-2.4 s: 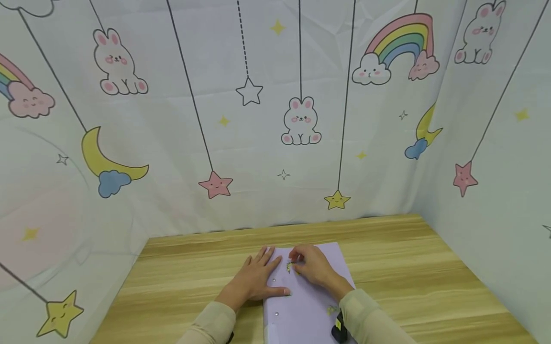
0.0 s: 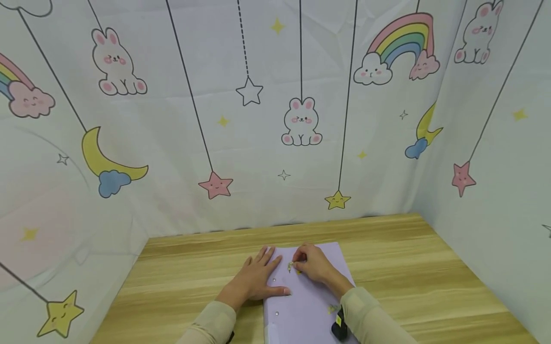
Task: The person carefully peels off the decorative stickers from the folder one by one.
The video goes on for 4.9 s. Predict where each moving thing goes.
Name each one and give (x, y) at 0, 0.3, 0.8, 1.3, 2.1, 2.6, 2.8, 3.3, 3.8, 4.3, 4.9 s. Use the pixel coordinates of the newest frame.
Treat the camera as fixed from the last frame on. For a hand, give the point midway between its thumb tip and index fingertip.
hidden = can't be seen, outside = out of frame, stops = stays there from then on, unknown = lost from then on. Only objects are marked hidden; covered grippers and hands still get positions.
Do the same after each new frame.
green and yellow flower sprig sticker: (290, 267) (289, 266) (289, 267) (289, 268) (291, 268) (290, 266) (291, 265) (295, 261) (300, 258) (302, 256) (314, 248)
right hand: (289, 262) (290, 261) (289, 263) (288, 263) (290, 263) (290, 260) (290, 260) (294, 256) (301, 254) (301, 253) (313, 246)

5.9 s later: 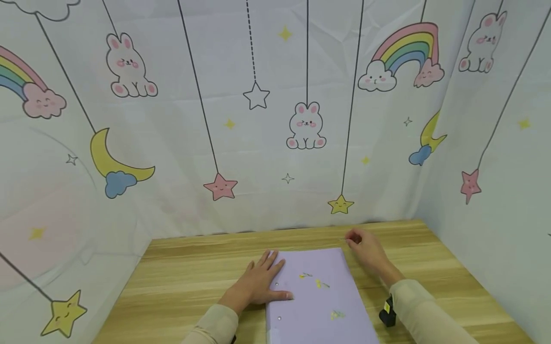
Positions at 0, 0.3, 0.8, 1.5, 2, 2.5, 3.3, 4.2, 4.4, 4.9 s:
green and yellow flower sprig sticker: (345, 239) (353, 238) (365, 235) (371, 237) (369, 242) (367, 245) stops
right hand: (341, 238) (347, 237) (358, 234) (364, 237) (364, 241) (361, 245) (360, 248) (360, 244) (357, 240) (354, 237)

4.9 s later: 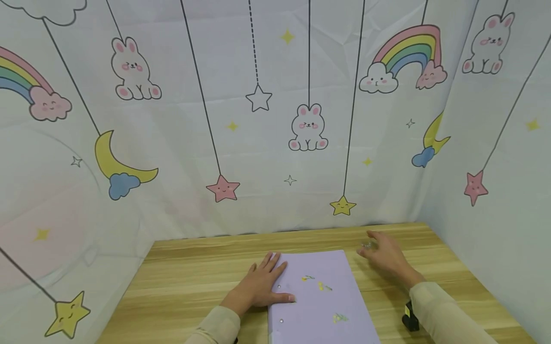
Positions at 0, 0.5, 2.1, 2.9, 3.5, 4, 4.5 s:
right hand: (356, 239) (348, 237) (316, 254) (303, 260) (301, 265) (301, 268) (301, 272)

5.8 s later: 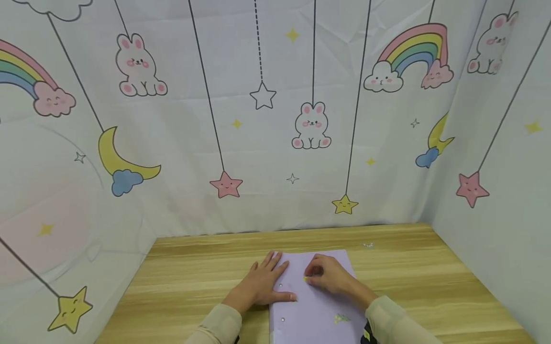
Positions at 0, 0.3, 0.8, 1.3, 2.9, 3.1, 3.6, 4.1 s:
yellow tulip sticker: (307, 279) (306, 279) (306, 279) (307, 279) (307, 277) (308, 276) (311, 271) (312, 268)
right hand: (301, 276) (301, 276) (301, 277) (302, 276) (303, 273) (303, 272) (307, 267) (307, 264)

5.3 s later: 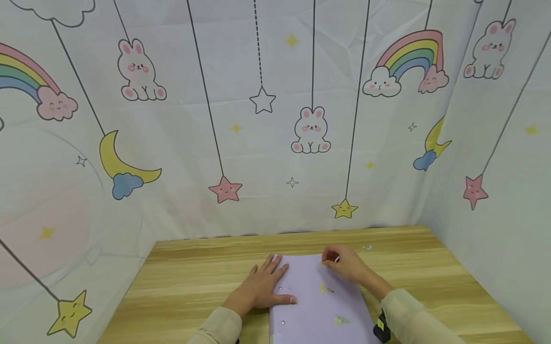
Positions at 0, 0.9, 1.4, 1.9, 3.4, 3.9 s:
yellow tulip sticker: (325, 263) (333, 255) (342, 252) (353, 252) (369, 250) (370, 252)
right hand: (319, 260) (328, 252) (337, 250) (347, 250) (362, 249) (362, 251)

